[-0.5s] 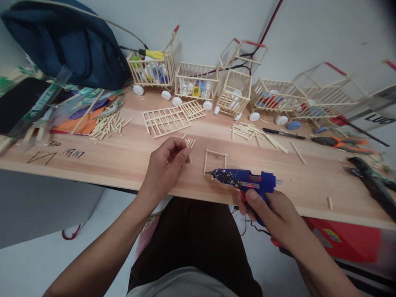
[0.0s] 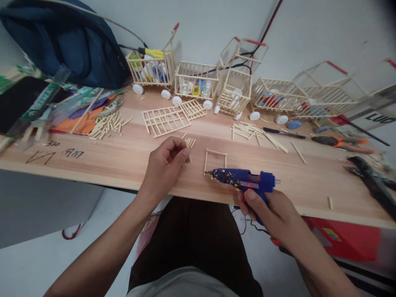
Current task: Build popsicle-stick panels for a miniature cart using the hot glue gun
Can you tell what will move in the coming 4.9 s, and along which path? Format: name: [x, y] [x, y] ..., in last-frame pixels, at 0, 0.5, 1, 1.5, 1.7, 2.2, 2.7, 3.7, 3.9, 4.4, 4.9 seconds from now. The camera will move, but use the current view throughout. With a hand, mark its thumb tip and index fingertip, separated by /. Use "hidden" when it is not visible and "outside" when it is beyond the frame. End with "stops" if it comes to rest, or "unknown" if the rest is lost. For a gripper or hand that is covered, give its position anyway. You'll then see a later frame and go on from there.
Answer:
blue hot glue gun: [246, 180] [246, 181] [247, 180] [246, 181] [246, 181] [247, 181] [246, 181] [278, 187] [285, 189] [276, 187] [305, 178]
short wooden stick: [189, 154] [188, 155] [189, 155] [188, 155] [188, 155] [188, 155] [188, 155] [191, 156] [192, 156] [192, 156] [198, 159]
left hand: [189, 150]/[187, 153] [190, 150]/[187, 153] [190, 150]/[186, 153] [189, 150]/[186, 153] [189, 150]/[187, 153] [189, 150]/[187, 154] [189, 150]/[186, 154] [192, 151]/[189, 154] [191, 151]/[188, 154] [191, 152]/[189, 153] [200, 157]/[197, 158]
right hand: [244, 189]/[246, 213] [244, 191]/[249, 215] [243, 190]/[252, 213] stops

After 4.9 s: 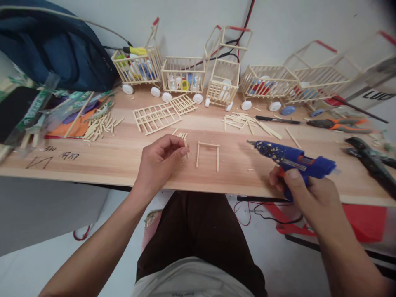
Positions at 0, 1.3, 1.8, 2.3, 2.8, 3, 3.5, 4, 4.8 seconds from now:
short wooden stick: [186, 152] [212, 161] [211, 163] [207, 164] stops
left hand: [188, 150]/[185, 151] [213, 160]/[210, 160] [184, 157]/[187, 160] [190, 178]/[196, 171] [191, 178]/[196, 173] [190, 178]/[196, 172] [187, 175]/[194, 169] [185, 174]/[197, 167] [186, 173]/[199, 166]
right hand: [283, 170]/[277, 181] [232, 164]/[228, 158] [223, 167]/[222, 167] [219, 167]/[222, 168] stops

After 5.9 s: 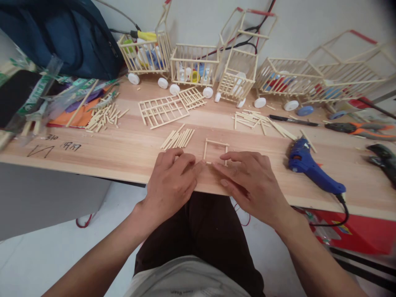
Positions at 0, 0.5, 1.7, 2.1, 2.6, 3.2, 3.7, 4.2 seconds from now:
blue hot glue gun: [312, 167] [312, 167] [312, 167] [313, 162] [312, 164] [335, 168] [283, 175] [279, 175]
short wooden stick: [213, 164] [212, 163] [221, 165] stops
left hand: [193, 171]/[205, 164] [191, 172]/[205, 163] [213, 163]/[223, 162] [218, 164]/[223, 163] [223, 165]/[221, 167] stops
right hand: [224, 180]/[214, 167] [226, 181]/[216, 166] [268, 159]/[250, 155] [300, 166]/[315, 157] [306, 171]/[313, 163] [314, 175]/[298, 177] [281, 184]/[268, 202] [276, 185]/[268, 206]

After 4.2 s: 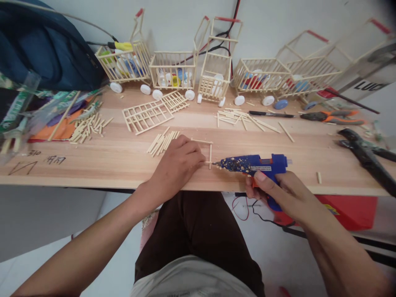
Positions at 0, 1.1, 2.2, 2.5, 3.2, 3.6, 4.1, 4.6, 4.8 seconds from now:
blue hot glue gun: [256, 167] [253, 167] [253, 167] [254, 167] [260, 166] [262, 163] [264, 162] [269, 160] [271, 159]
right hand: [253, 176]/[251, 196] [248, 177]/[255, 199] [249, 177]/[264, 199] [249, 178]/[264, 199] [257, 175]/[265, 199] [261, 172]/[261, 195] [262, 171]/[262, 194] [266, 168]/[259, 186] [271, 166]/[260, 181]

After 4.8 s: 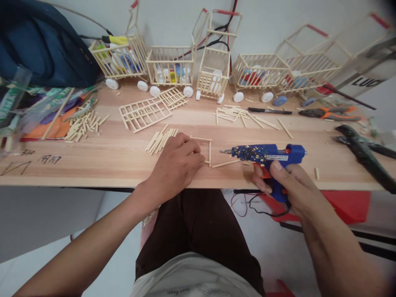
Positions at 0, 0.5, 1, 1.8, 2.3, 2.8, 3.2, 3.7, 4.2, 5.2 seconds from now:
blue hot glue gun: [272, 156] [315, 145] [314, 149] [319, 159] stops
left hand: [205, 161]/[203, 165] [177, 159]/[188, 153] [180, 169]/[190, 161] [177, 168]/[187, 161] [178, 168]/[187, 161] [176, 170]/[188, 162] [176, 171]/[188, 162] [178, 173]/[190, 166] stops
right hand: [271, 162]/[259, 178] [298, 154]/[288, 153] [306, 155]/[310, 147] [264, 172]/[261, 153] [213, 169]/[212, 160] [214, 166]/[211, 163] [212, 180]/[205, 164] [214, 182]/[205, 170] [214, 182]/[207, 169] [193, 188]/[188, 167]

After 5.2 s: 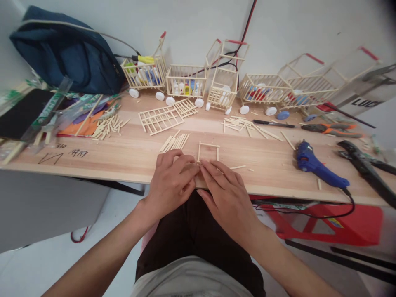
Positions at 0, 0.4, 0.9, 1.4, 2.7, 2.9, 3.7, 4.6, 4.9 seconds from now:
long thin wooden stick: [235, 168] [235, 168] [235, 168] [235, 168] [235, 168] [234, 167] [213, 152] [271, 126] [268, 128]
right hand: [201, 187]/[198, 167] [200, 190]/[201, 168] [199, 193]/[203, 167] [215, 189]/[216, 160] [231, 188]/[232, 163] [246, 173]/[240, 163] [217, 152]/[218, 156] [282, 128]/[280, 131] [281, 128]/[278, 131]

